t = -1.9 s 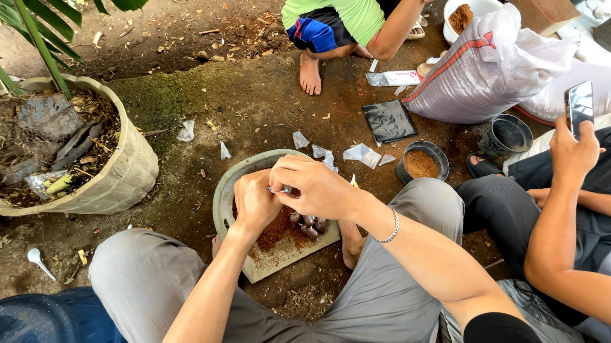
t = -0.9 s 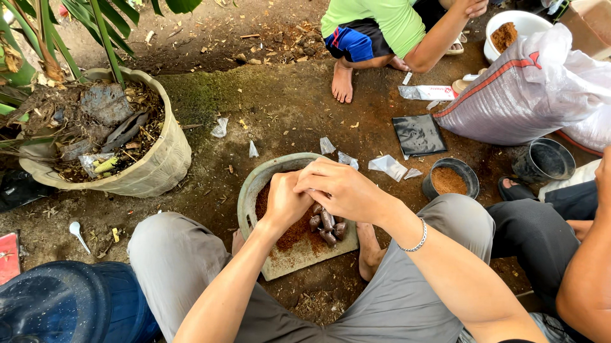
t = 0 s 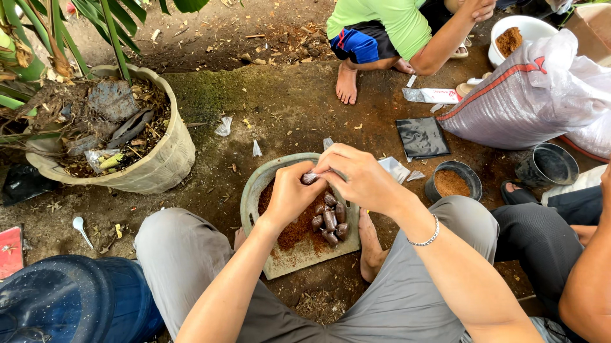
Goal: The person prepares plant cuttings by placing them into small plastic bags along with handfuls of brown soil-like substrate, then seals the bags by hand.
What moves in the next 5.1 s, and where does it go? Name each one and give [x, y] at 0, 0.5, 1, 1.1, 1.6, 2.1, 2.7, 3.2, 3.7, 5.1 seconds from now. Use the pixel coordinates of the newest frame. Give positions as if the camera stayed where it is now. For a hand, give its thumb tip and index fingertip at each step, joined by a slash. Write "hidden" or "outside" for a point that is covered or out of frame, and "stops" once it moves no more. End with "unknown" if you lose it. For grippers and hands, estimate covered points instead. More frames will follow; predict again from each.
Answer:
small clear plastic bag filled with brown substrate: [309, 178] [311, 178] [317, 186] [317, 185] [308, 177] [305, 174] [313, 180] [318, 183] [322, 197] [317, 181]
left hand: [325, 178]/[322, 170] [325, 186]/[318, 171] [326, 192]/[322, 180] [319, 198]/[319, 187] [323, 189]/[312, 174] [316, 188]/[304, 173] [322, 194]/[312, 179] [325, 201]/[320, 183] [328, 212]/[320, 192] [319, 204]/[309, 178]
right hand: [322, 177]/[319, 171] [322, 176]/[317, 166] [318, 188]/[320, 172] [320, 191]/[306, 171] [309, 182]/[302, 158] [345, 145]/[335, 132] [335, 182]/[326, 174] [334, 162]/[332, 155] [317, 201]/[317, 182] [337, 181]/[318, 169]

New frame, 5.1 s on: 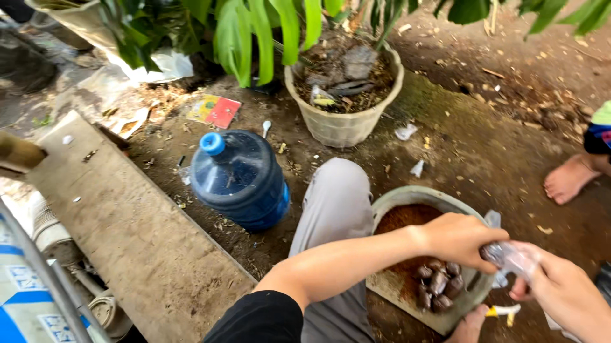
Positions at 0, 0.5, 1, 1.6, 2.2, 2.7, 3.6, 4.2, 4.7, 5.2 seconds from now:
small clear plastic bag filled with brown substrate: [501, 254] [500, 270] [489, 272] [542, 264] [547, 272] [551, 286] [556, 253] [528, 247] [498, 263] [470, 277]
left hand: [494, 275]/[504, 246] [486, 273]/[505, 261] [467, 272]/[480, 261] [511, 265]/[555, 222] [531, 273]/[525, 271] [543, 284]/[536, 295] [554, 261]/[556, 261] [534, 275]/[525, 268] [510, 274]/[523, 270] [465, 293]/[463, 279]
right hand: [519, 272]/[504, 244] [491, 262]/[483, 249] [476, 260]/[473, 241] [556, 274]/[532, 238] [564, 279]/[536, 253] [544, 286]/[524, 268] outside [543, 250]/[538, 245] [517, 257]/[525, 238] [477, 292]/[491, 283]

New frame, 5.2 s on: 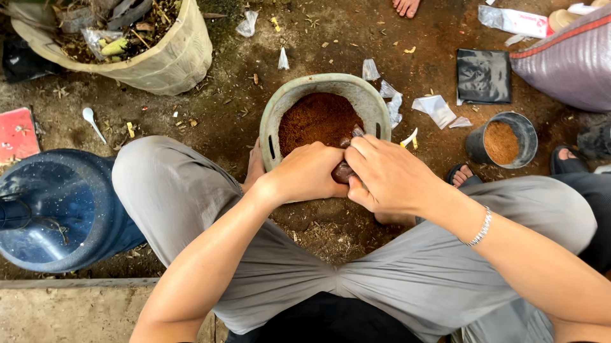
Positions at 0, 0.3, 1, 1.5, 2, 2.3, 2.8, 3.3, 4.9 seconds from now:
small clear plastic bag filled with brown substrate: [343, 171] [338, 176] [341, 214] [335, 206] [338, 184] [340, 205] [334, 234] [339, 212] [336, 223]
left hand: [347, 188]/[341, 173] [335, 194]/[335, 168] [333, 223]/[320, 204] [320, 219]/[310, 201] [336, 200]/[328, 179] [332, 213]/[325, 201] [319, 243]/[311, 228] [343, 233]/[333, 222] [321, 228]/[313, 219]
right hand: [352, 184]/[359, 167] [353, 185]/[363, 174] [373, 228]/[388, 221] [388, 219]/[391, 212] [341, 195]/[348, 175] [347, 211]/[358, 204] [359, 247]/[366, 236] [348, 223]/[359, 216] [361, 233]/[369, 226]

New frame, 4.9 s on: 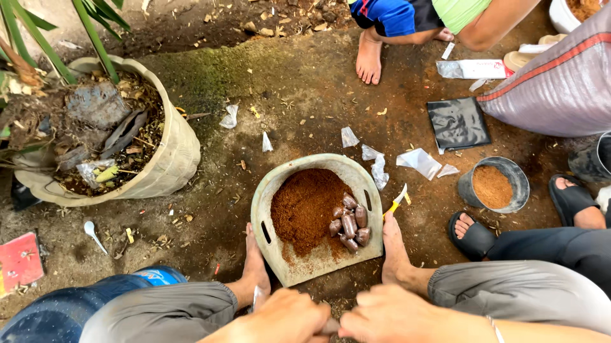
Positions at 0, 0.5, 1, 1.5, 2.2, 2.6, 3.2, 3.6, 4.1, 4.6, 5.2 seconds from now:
small clear plastic bag filled with brown substrate: [330, 327] [331, 213] [337, 193] [333, 186] [334, 187] [331, 182] [323, 188] [329, 191] [329, 201] [332, 226] [318, 204]
left hand: [316, 334]/[307, 322] [339, 236]/[334, 216] [356, 211]/[349, 203] [348, 203]/[340, 190] [344, 202]/[332, 184] [338, 201]/[329, 180] [319, 202]/[308, 184] [333, 212]/[328, 196] [337, 215]/[330, 196] [331, 232]/[323, 214] [332, 215]/[326, 196]
right hand: [357, 339]/[365, 329] [371, 197]/[370, 187] [381, 162]/[390, 127] [364, 165]/[361, 125] [363, 159]/[367, 160] [361, 163]/[363, 144] [360, 177]/[366, 172] [365, 176]/[366, 162] [346, 207]/[334, 194] [341, 220]/[324, 211] [335, 207]/[329, 184]

